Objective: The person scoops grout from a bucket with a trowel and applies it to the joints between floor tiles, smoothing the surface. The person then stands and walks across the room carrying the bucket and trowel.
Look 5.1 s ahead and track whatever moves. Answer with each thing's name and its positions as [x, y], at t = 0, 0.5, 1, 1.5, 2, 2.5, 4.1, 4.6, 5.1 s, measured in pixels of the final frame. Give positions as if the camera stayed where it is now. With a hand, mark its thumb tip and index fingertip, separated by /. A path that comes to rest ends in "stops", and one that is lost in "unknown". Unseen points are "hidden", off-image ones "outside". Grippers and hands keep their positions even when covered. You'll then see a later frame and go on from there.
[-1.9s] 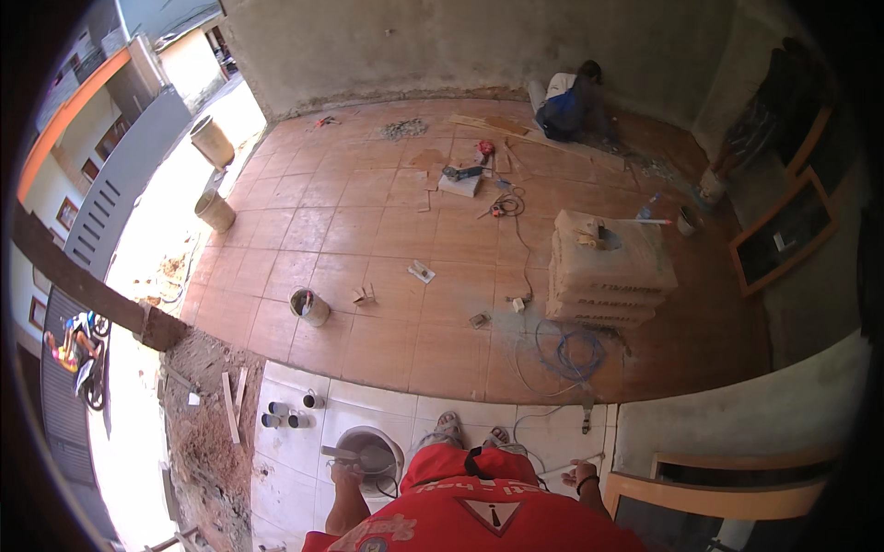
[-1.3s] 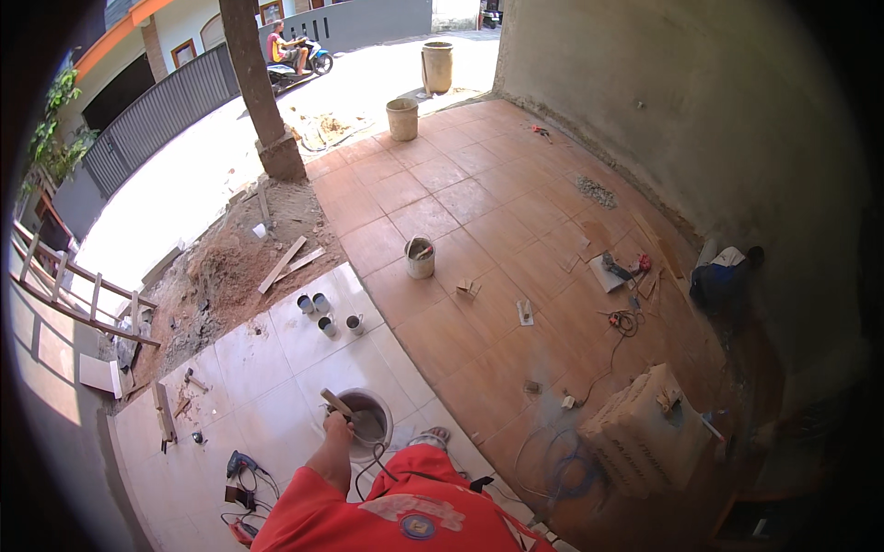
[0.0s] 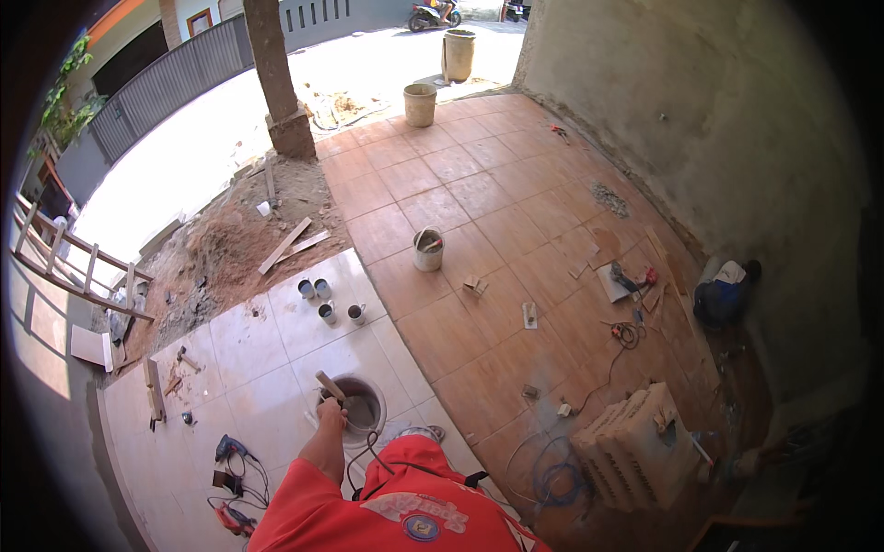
grey grout bucket with wire handle: [354, 408] [353, 415] [355, 413] [351, 417] [352, 420] [363, 407] [430, 281] [477, 266] [477, 227]
trowel with wooden handle: [338, 395] [338, 399] [340, 398] [335, 404] [337, 405] [348, 396] [418, 276] [465, 266] [465, 230]
left hand: [332, 399]/[333, 400] [332, 402]/[335, 404] [332, 401]/[333, 403] [329, 407]/[329, 410] [331, 410]/[332, 412] [343, 403]/[342, 405] [414, 291]/[418, 294] [452, 272]/[457, 273] [462, 232]/[464, 234]
right hand: [524, 492]/[517, 495] [523, 496]/[516, 500] [521, 519]/[513, 524] [527, 536]/[526, 539] [533, 529]/[531, 532] [552, 495]/[550, 496] [592, 265]/[592, 270] [600, 194]/[596, 193] [566, 186]/[563, 188]

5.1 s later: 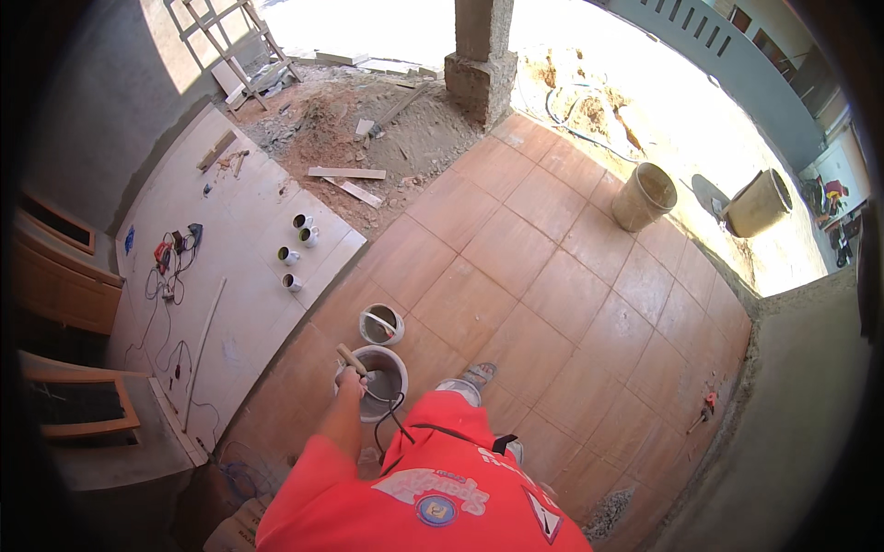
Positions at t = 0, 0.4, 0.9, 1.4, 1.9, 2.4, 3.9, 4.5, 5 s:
grey grout bucket with wire handle: [376, 382] [411, 326] [444, 380] [485, 380] [472, 339] [538, 392] [528, 366] [516, 364] [506, 354]
trowel with wooden handle: [360, 368] [397, 312] [424, 376] [469, 387] [454, 346] [517, 408] [515, 379] [501, 375] [494, 364]
left hand: [352, 366]/[354, 369] [386, 338]/[388, 339] [422, 382]/[421, 384] [460, 391]/[460, 392] [473, 372]/[478, 371] [521, 407]/[523, 407] [517, 387]/[516, 388] [503, 382]/[503, 385] [489, 372]/[492, 373]
right hand: [538, 486]/[538, 481] [607, 424]/[603, 429] [649, 371]/[646, 376] [657, 277]/[653, 275] [639, 229]/[635, 228] [621, 217]/[618, 218] [623, 238]/[628, 241] [631, 240]/[633, 242] [635, 237]/[628, 237]

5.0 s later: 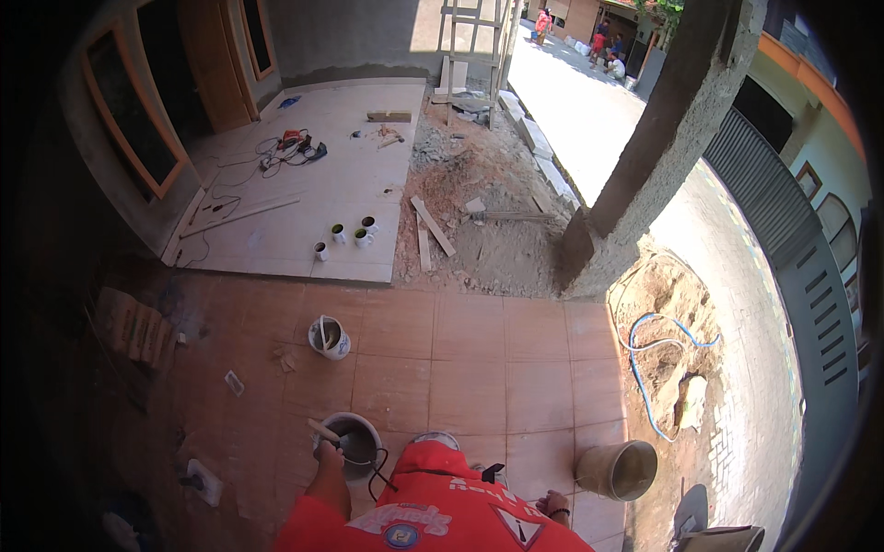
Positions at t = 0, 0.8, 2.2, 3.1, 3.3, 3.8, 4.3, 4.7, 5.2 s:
grey grout bucket with wire handle: [349, 444] [368, 392] [499, 406] [651, 415] [670, 431] [684, 461] [711, 462] [738, 461] [740, 457]
trowel with wooden handle: [334, 439] [361, 380] [502, 394] [660, 405] [679, 421] [692, 452] [718, 454] [743, 455] [745, 452]
left hand: [324, 438]/[326, 441] [346, 377]/[347, 380] [499, 374]/[499, 378] [659, 388]/[658, 390] [681, 404]/[680, 406] [701, 432]/[698, 435] [720, 443]/[718, 445] [743, 446]/[742, 447] [750, 440]/[748, 441]
right hand: [548, 494]/[545, 487] [514, 535]/[512, 541] outside outside outside outside outside outside outside

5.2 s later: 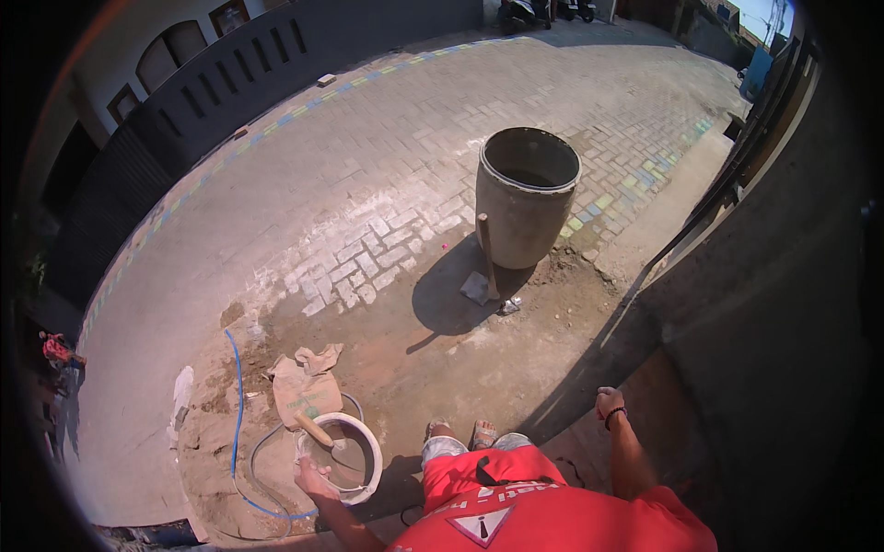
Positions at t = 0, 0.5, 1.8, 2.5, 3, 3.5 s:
grey grout bucket with wire handle: [340, 458] [334, 343] [380, 146] [435, 130] stops
trowel with wooden handle: [327, 442] [327, 326] [385, 138] [439, 123] stops
round plastic water scoop: hidden hidden [500, 183] [500, 183] [492, 205] [505, 208]
left hand: [303, 456]/[308, 459] [300, 341]/[302, 347] [366, 137]/[364, 140] [409, 110]/[411, 116] stops
right hand: [603, 398]/[600, 391] [532, 395]/[528, 397] [506, 308]/[506, 309] [512, 203]/[514, 207] [507, 221]/[508, 226] [514, 228]/[521, 231]

